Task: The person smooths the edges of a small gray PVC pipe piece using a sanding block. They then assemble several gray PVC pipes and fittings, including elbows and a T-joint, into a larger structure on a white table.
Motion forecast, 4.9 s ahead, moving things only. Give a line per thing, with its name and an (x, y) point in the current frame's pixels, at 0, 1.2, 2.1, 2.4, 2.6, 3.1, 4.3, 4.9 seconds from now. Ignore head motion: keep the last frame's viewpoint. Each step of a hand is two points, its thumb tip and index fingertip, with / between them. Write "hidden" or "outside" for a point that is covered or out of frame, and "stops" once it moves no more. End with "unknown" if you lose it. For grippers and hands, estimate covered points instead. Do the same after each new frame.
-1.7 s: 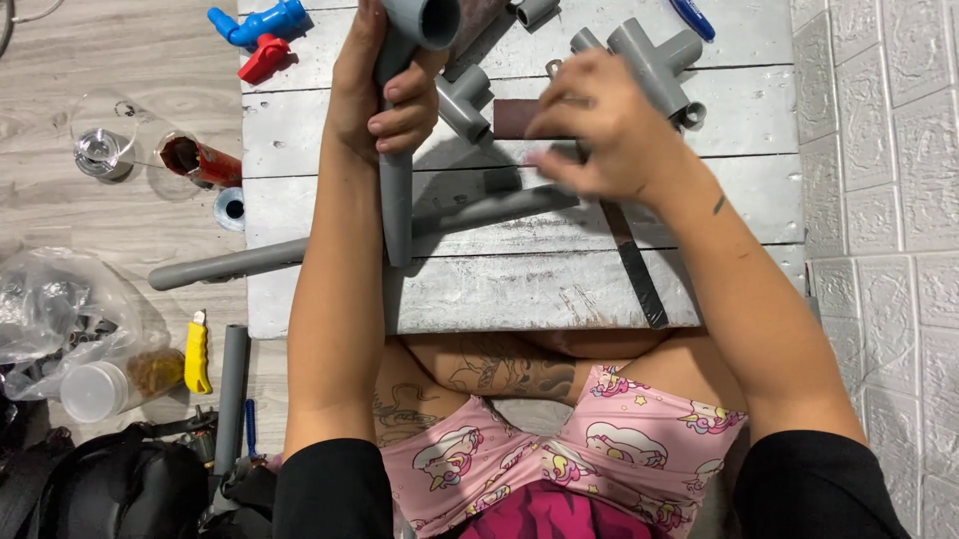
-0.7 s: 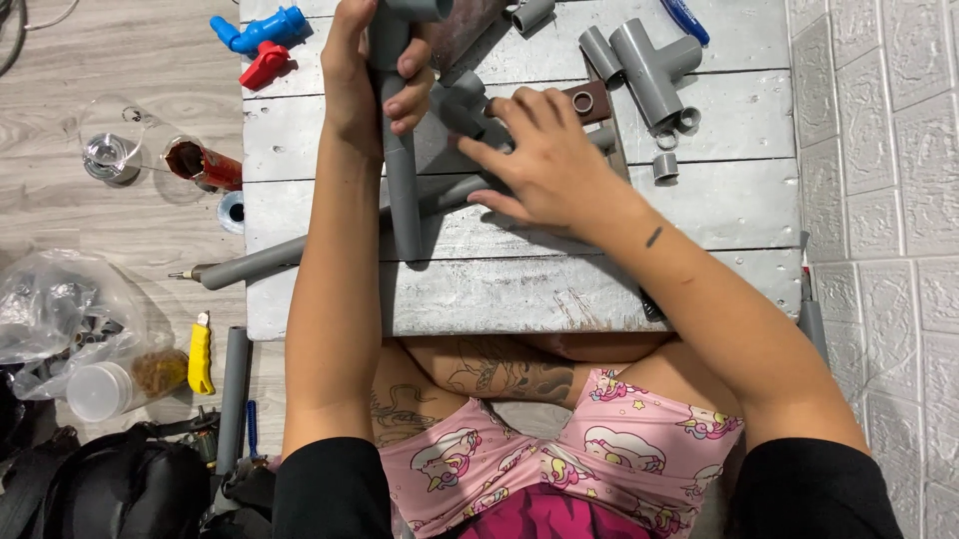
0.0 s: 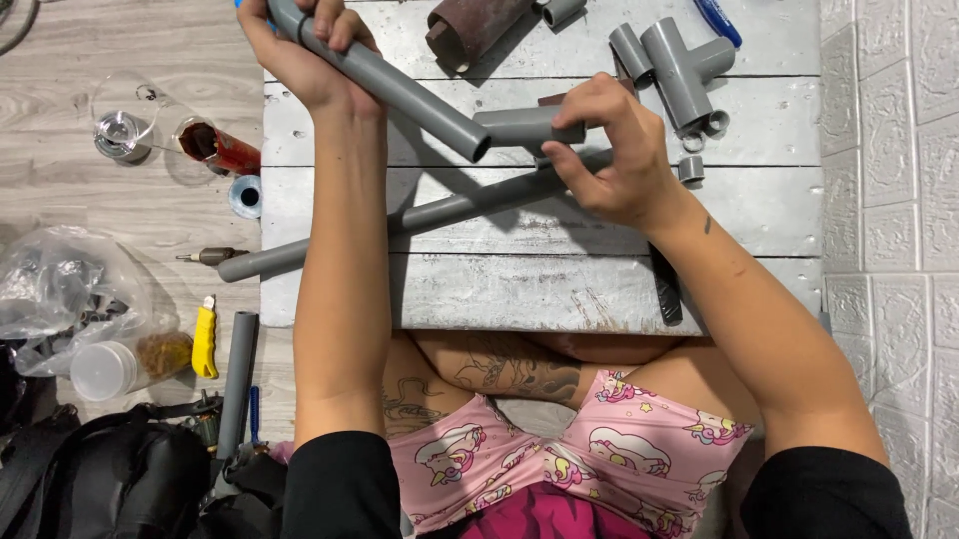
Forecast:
gray PVC elbow fitting: (285, 13) (253, 18) (511, 33) (515, 37) (520, 52) (526, 60) (460, 45) (422, 44)
short gray PVC pipe: (397, 90) (382, 73) (448, 181) (464, 182) (474, 197) (488, 215) (524, 191) (531, 163)
gray PVC T-joint: (532, 127) (542, 132) (620, 68) (629, 61) (636, 84) (645, 85) (603, 262) hidden
left hand: outside (218, 1)/(262, 7) (491, 21)/(553, 23) (516, 48)/(554, 28) (547, 76)/(567, 11) (558, 73)/(576, 43) (485, 23)/(482, 38) (462, 3)/(454, 34)
right hand: (545, 142)/(562, 119) (539, 154)/(571, 134) (658, 77)/(684, 35) (608, 89)/(691, 43) (586, 103)/(657, 59) (574, 107)/(666, 64) (517, 233)/(534, 252) (535, 199)/(559, 197)

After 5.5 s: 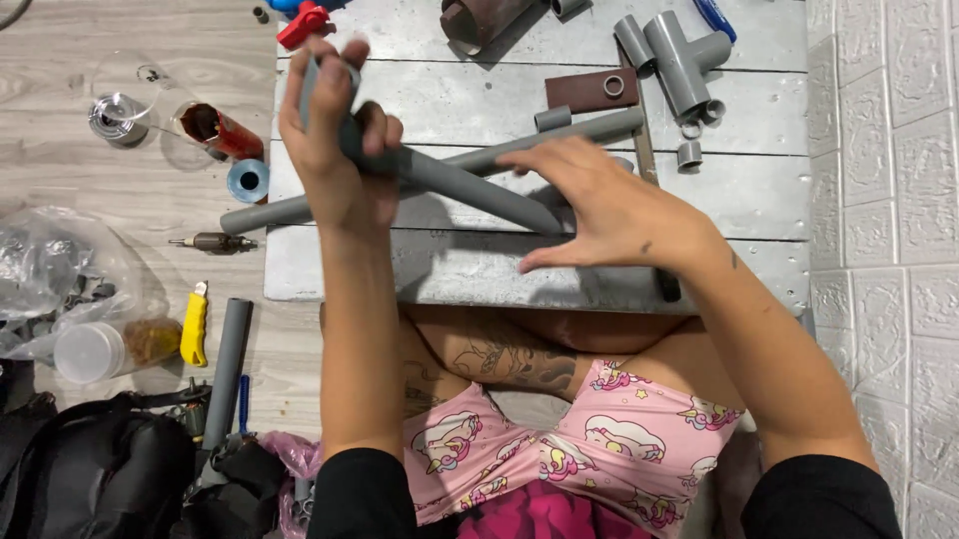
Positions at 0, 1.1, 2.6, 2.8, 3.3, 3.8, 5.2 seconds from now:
gray PVC elbow fitting: (333, 108) (497, 241) (471, 71) (476, 70) (487, 73) (495, 76) (494, 85)
short gray PVC pipe: (468, 189) (679, 244) outside outside outside (477, 3) (484, 2)
gray PVC T-joint: hidden (600, 195) (567, 88) (562, 105) (563, 103) (566, 105) (554, 117)
left hand: (336, 80)/(332, 61) (520, 210)/(549, 227) outside/(487, 0) (494, 3)/(494, 5) (508, 18)/(510, 2) (513, 17)/(509, 8) (484, 16)/(509, 10)
right hand: (526, 269)/(501, 159) (635, 207)/(646, 218) (541, 121)/(535, 58) (540, 132)/(534, 81) (543, 125)/(538, 80) (542, 124)/(532, 85) (519, 135)/(538, 80)

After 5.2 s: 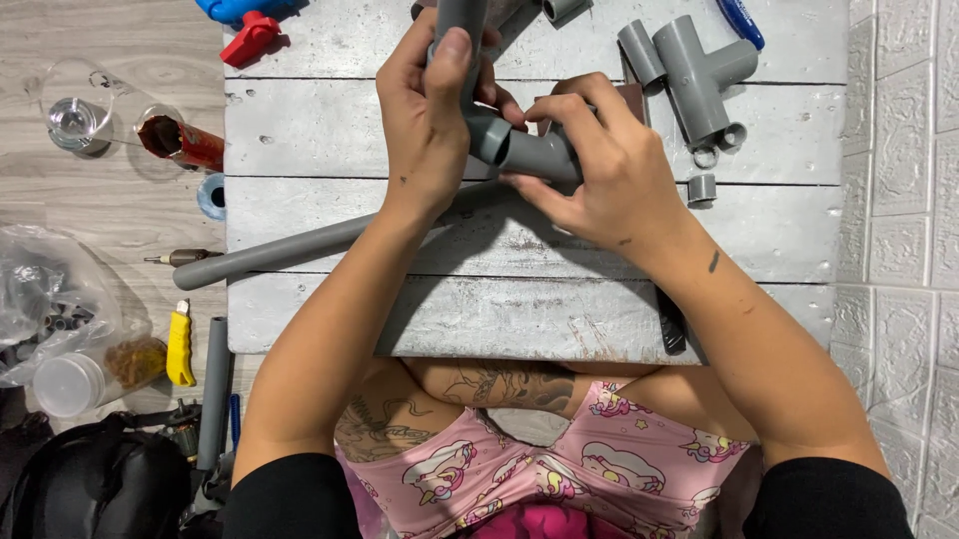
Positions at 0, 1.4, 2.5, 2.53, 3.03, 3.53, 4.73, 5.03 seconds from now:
gray PVC elbow fitting: (477, 124) (493, 110) (519, 133) (533, 147) (582, 211) (430, 115) (457, 111) (476, 98)
short gray PVC pipe: (460, 21) (458, 35) (681, 91) (724, 112) (821, 228) hidden (600, 132) (600, 132)
gray PVC T-joint: (551, 157) (596, 142) (563, 226) (563, 226) (563, 226) (563, 226) (552, 229) (593, 169)
left hand: (459, 44)/(493, 24) (521, 74)/(494, 14) (588, 142)/(572, 89) (596, 155)/(578, 106) (637, 240)/(618, 217) (454, 144)/(465, 117) (464, 77)/(464, 35) (515, 102)/(521, 62)
right hand: (510, 171)/(531, 110) (537, 159)/(558, 123) (699, 70)/(646, 34) (730, 64)/(676, 62) (856, 128)/(817, 202) unknown

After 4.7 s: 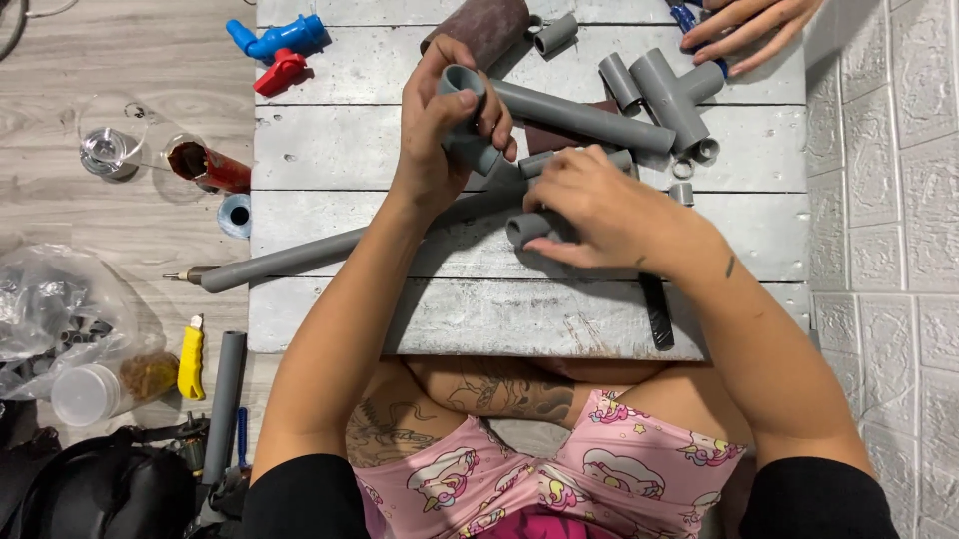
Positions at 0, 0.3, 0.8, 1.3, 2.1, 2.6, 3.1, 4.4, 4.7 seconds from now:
gray PVC elbow fitting: (465, 127) (481, 116) (511, 133) (512, 143) (517, 148) (518, 147) (522, 160) (510, 151) (515, 154)
gray PVC T-joint: (545, 229) (578, 174) (601, 141) (588, 148) (586, 156) (588, 156) (590, 165) (578, 159) (577, 168)
left hand: (471, 100)/(471, 68) (512, 118)/(516, 88) (555, 177)/(555, 114) (559, 172)/(552, 131) (555, 174)/(550, 141) (570, 184)/(572, 82) (569, 165)/(574, 64) (527, 107)/(514, 138) (509, 98)/(514, 142)
right hand: (534, 246)/(539, 210) (550, 195)/(562, 148) (559, 164)/(576, 123) (557, 155)/(556, 127) (559, 163)/(555, 131) (560, 161)/(559, 131) (561, 174)/(556, 144) (553, 170)/(546, 128) (549, 179)/(544, 138)

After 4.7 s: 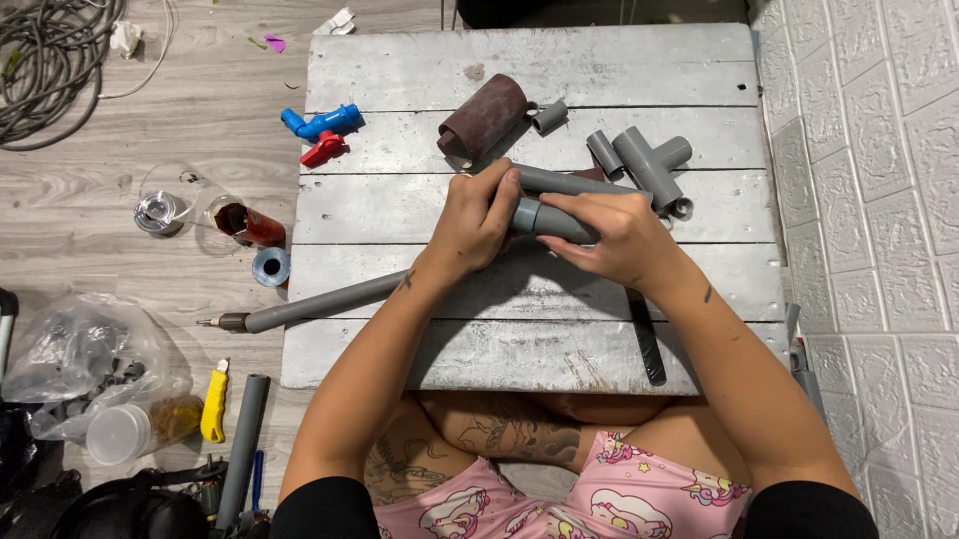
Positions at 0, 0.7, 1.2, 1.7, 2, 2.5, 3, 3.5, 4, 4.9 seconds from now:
gray PVC elbow fitting: (518, 213) (520, 211) (522, 211) (470, 168) (467, 160) (487, 170) (443, 112) (449, 138) (476, 149) (519, 155)
short gray PVC pipe: (572, 186) (572, 186) (572, 186) (572, 186) (572, 186) (583, 194) (577, 158) (538, 177) (561, 208) (612, 212)
gray PVC T-joint: (571, 225) (571, 224) (571, 226) (535, 273) (553, 282) (565, 280) (565, 280) (565, 280) (565, 280) hidden
left hand: (514, 168)/(518, 203) (510, 166)/(520, 202) (510, 164)/(519, 199) (485, 152)/(482, 134) (475, 151)/(474, 119) (487, 148)/(496, 123) (423, 88)/(452, 62) (420, 94)/(454, 80) (445, 111)/(486, 90) (625, 322)/(645, 243)
right hand: (547, 234)/(542, 200) (550, 230)/(544, 197) (552, 237)/(548, 208) (536, 285)/(521, 254) (548, 296)/(553, 267) (579, 204)/(582, 187) (577, 185)/(597, 158) (566, 209)/(552, 164) (572, 247)/(559, 210) (583, 222)/(516, 195)

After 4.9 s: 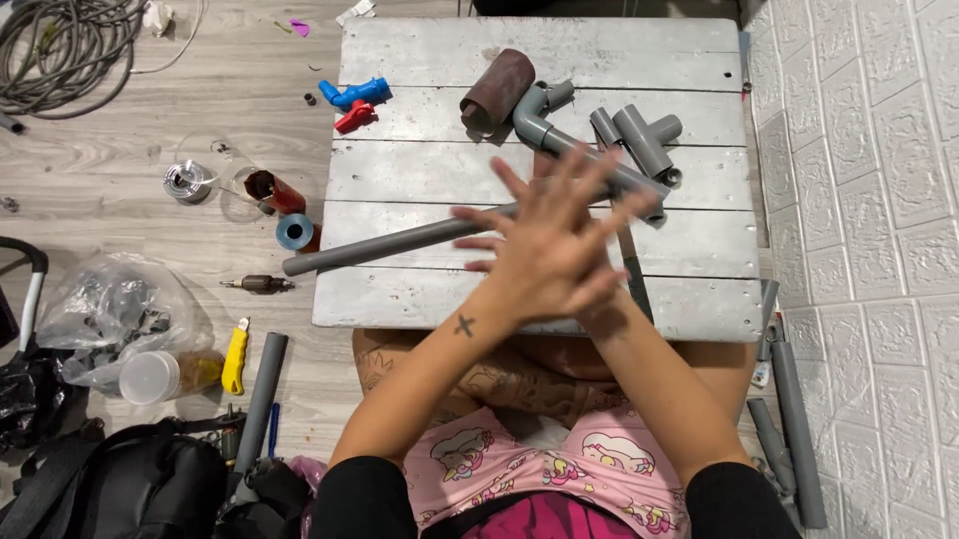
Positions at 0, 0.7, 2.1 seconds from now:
left hand: (620, 259)/(639, 188) (599, 274)/(629, 231) (615, 288)/(634, 201)
right hand: (585, 175)/(529, 148) (673, 219)/(594, 177) (681, 183)/(598, 123)

